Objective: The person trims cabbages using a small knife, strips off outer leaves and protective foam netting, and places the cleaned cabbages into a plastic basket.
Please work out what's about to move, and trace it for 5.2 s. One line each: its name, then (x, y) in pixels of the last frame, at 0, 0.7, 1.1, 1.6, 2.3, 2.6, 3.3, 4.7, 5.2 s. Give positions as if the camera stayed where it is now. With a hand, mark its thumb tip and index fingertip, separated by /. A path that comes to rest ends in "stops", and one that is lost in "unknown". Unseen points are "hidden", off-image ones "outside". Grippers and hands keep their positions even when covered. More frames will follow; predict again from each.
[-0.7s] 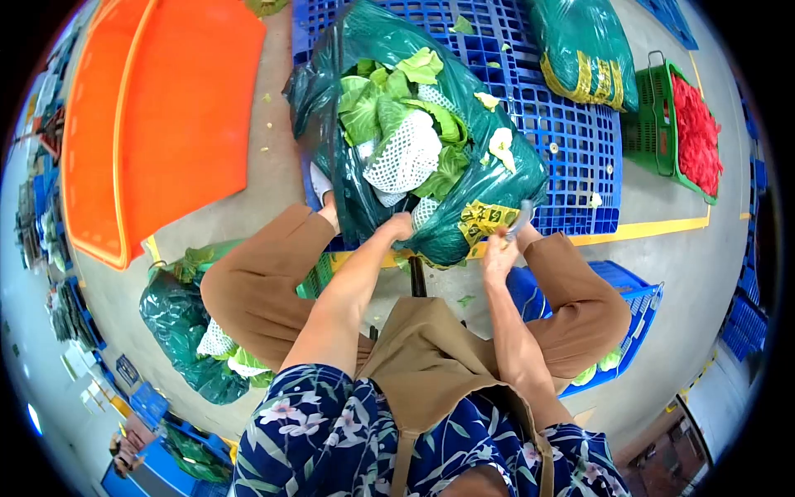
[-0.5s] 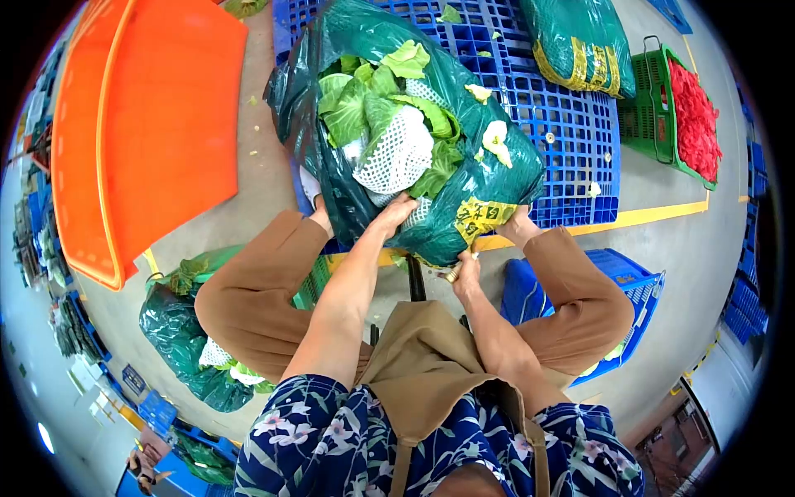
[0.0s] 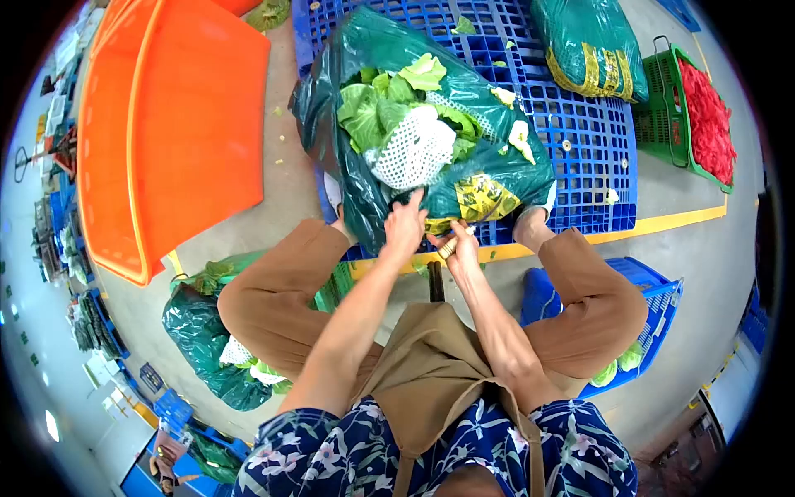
small knife: (455, 242) (476, 231) (476, 242) (477, 253) (481, 246) (505, 196) (468, 186) (460, 240) (412, 148)
white foam net: (438, 219) (438, 219) (450, 202) (446, 224) (448, 224) (447, 177) (431, 100) stops
green cabbage: hidden (425, 211) (425, 211) (425, 211) (425, 211) (425, 211) (425, 211) (402, 203) (365, 130)
left hand: (420, 213)/(420, 193) (456, 260)/(458, 254) (458, 225)/(458, 219) (450, 234)/(453, 212) (436, 230)/(437, 234) (413, 164)/(433, 142) (406, 175)/(389, 167) (347, 171)/(356, 162) (339, 122)/(326, 118)
right hand: (453, 222)/(454, 215) (476, 208)/(474, 205) (475, 231)/(477, 229) (473, 238)/(478, 235) (477, 231)/(481, 228) (488, 223)/(497, 218) (447, 205)/(456, 197) (440, 228)/(454, 197) (396, 153)/(402, 128)

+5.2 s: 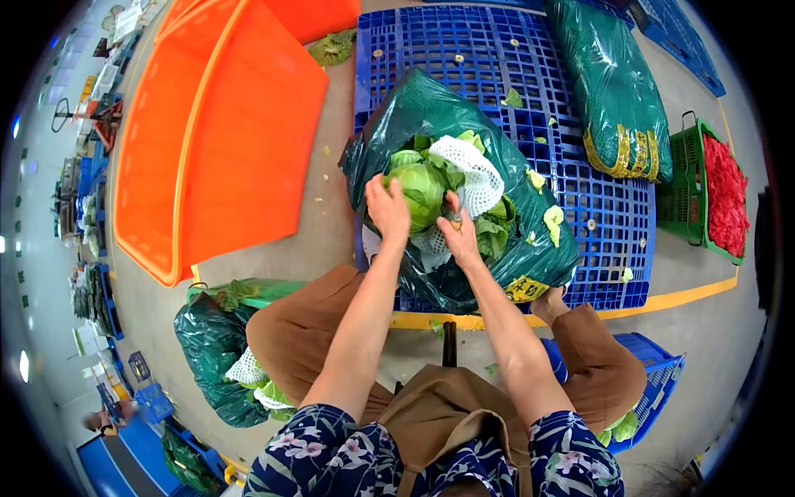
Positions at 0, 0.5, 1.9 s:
small knife: (455, 216) (451, 195) (422, 216)
green cabbage: (416, 194) (395, 220) (399, 217)
left hand: (394, 181)/(381, 174) (392, 247)/(365, 213) (403, 247)/(374, 208)
right hand: (440, 219)/(448, 196) (449, 199)/(455, 176) (428, 232)/(430, 229)

